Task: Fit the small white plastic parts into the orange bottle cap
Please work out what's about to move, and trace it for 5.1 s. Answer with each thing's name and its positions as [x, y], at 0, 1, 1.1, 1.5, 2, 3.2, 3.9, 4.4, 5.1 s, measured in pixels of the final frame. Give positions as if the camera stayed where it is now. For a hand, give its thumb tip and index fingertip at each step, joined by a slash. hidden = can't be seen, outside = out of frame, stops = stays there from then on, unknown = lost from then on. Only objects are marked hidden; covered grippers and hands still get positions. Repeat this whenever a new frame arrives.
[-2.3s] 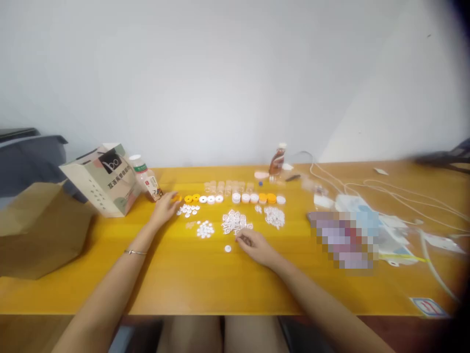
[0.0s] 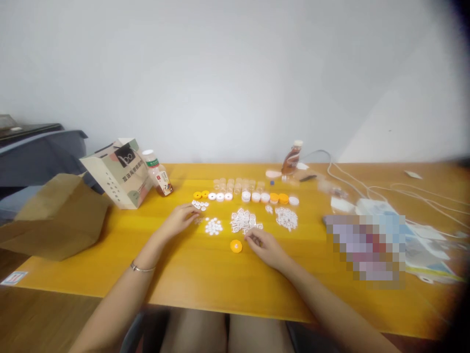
orange bottle cap: [236, 246] [236, 246] [236, 246] [236, 245] [236, 245] [236, 245] [235, 243] [235, 244] [238, 236]
left hand: [199, 214]/[201, 214] [200, 218]/[194, 221] [200, 218]/[195, 221] [227, 239]/[229, 239] [233, 243]/[234, 244] [227, 250]/[237, 244] [227, 251]/[237, 245] [231, 251]/[236, 247] [233, 237]/[235, 235]
right hand: [248, 238]/[246, 243] [245, 245]/[243, 242] [242, 250]/[241, 239] [240, 251]/[236, 238] [239, 250]/[236, 239] [239, 250]/[235, 243] [239, 250]/[234, 251] [239, 250]/[233, 249] [236, 242]/[234, 232]

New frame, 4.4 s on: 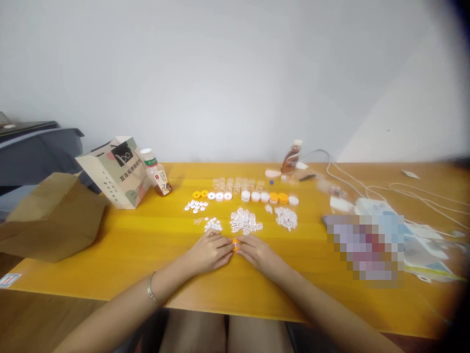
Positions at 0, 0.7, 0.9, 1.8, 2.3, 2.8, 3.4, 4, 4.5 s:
orange bottle cap: [235, 244] [239, 236] [236, 228] [240, 226] stops
left hand: [231, 252]/[236, 247] [234, 238]/[235, 235] [229, 226]/[232, 223] [207, 215]/[207, 219] [232, 233]/[237, 231] [231, 232]/[236, 231] [229, 234]/[237, 235] [208, 223]/[212, 222] [208, 231]/[207, 230]
right hand: [240, 250]/[233, 250] [237, 242]/[234, 232] [235, 233]/[233, 223] [239, 230]/[239, 222] [237, 233]/[236, 224] [237, 235]/[236, 225] [239, 235]/[237, 224] [239, 231]/[241, 223] [239, 230]/[241, 224]

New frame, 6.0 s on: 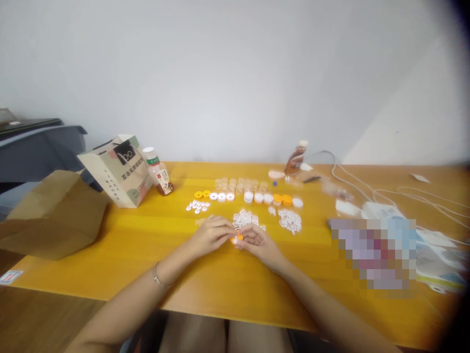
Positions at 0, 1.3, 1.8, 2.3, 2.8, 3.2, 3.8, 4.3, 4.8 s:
orange bottle cap: [238, 239] [238, 234] [241, 232] [244, 229] [244, 228] [243, 229] [245, 231] [244, 236] [243, 240]
white bottle cap: [249, 195] [249, 195] [249, 195] [250, 196] [238, 197] [231, 222] [238, 231] [239, 235] [239, 239]
small white plastic insert: [235, 240] [239, 234] [241, 231] [244, 228] [244, 227] [243, 228] hidden hidden hidden
left hand: [233, 235]/[238, 236] [234, 241]/[240, 225] [235, 232]/[239, 217] [247, 197]/[249, 197] [242, 200]/[242, 200] [227, 223]/[229, 216] [237, 235]/[242, 223] [234, 240]/[246, 229] [236, 243]/[244, 230]
right hand: [239, 243]/[241, 234] [242, 241]/[241, 226] [242, 238]/[241, 225] [245, 236]/[245, 222] [245, 234]/[245, 222] [244, 235]/[244, 223] [241, 237]/[241, 225] [241, 242]/[241, 233] [240, 245]/[241, 235]

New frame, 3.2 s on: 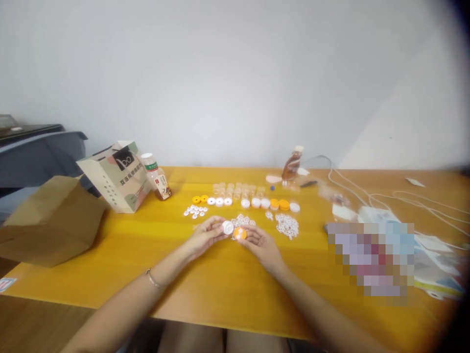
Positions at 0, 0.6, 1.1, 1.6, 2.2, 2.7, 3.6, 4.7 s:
orange bottle cap: [240, 234] [241, 236] [240, 241] [239, 245] [233, 248] [234, 245] stops
white bottle cap: [228, 227] [234, 236] [235, 241] [235, 244] [233, 241] [231, 241] [223, 240] hidden
left hand: [224, 228]/[226, 221] [234, 241]/[239, 228] [230, 245]/[243, 234] [233, 249]/[241, 235] [234, 241]/[236, 239] [233, 243]/[236, 237] [224, 247]/[230, 238] [230, 247]/[231, 246]
right hand: [240, 240]/[241, 228] [238, 243]/[238, 230] [237, 248]/[238, 238] [237, 251]/[238, 240] [238, 243]/[234, 240] [235, 249]/[232, 240] [236, 247]/[234, 235] [237, 245]/[233, 238]

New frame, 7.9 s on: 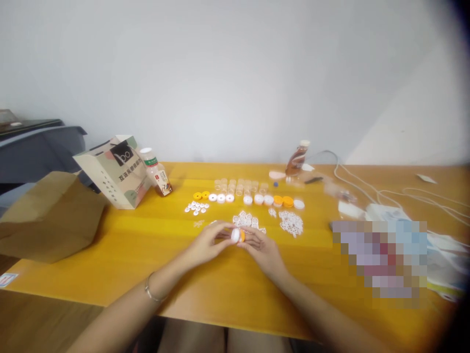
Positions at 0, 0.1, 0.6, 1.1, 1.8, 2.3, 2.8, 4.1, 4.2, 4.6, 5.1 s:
white bottle cap: [235, 235] [236, 236] [237, 243] [234, 244] [241, 260] stops
small white plastic hub: [272, 213] [272, 213] [272, 213] [272, 213] [271, 211] [263, 205] [251, 217] [244, 223] stops
left hand: [234, 241]/[238, 228] [234, 242]/[240, 229] [233, 246]/[244, 240] [234, 252]/[244, 239] [238, 266]/[249, 256] [234, 237]/[240, 230] [235, 222]/[240, 221] stops
right hand: [241, 243]/[239, 228] [240, 244]/[238, 228] [239, 249]/[236, 237] [237, 250]/[241, 238] [272, 209]/[276, 214] [260, 206]/[263, 210] [251, 216]/[254, 215] [245, 223]/[244, 222] [245, 224]/[243, 223] stops

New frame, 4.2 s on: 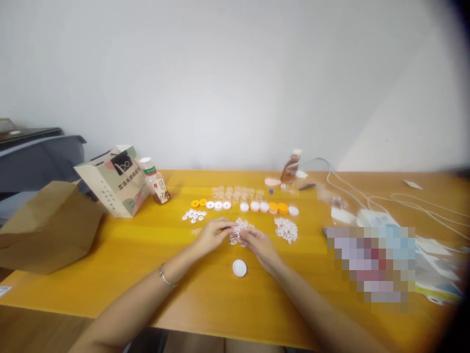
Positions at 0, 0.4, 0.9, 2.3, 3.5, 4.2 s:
left hand: [234, 230]/[239, 224] [233, 229]/[239, 226] [234, 229]/[238, 226] [238, 244]/[236, 241] [235, 229]/[237, 229] [236, 229]/[234, 228]
right hand: [241, 231]/[239, 230] [240, 232]/[238, 231] [239, 234]/[238, 232] [244, 230]/[246, 224] [238, 236]/[237, 228] [239, 234]/[239, 230]

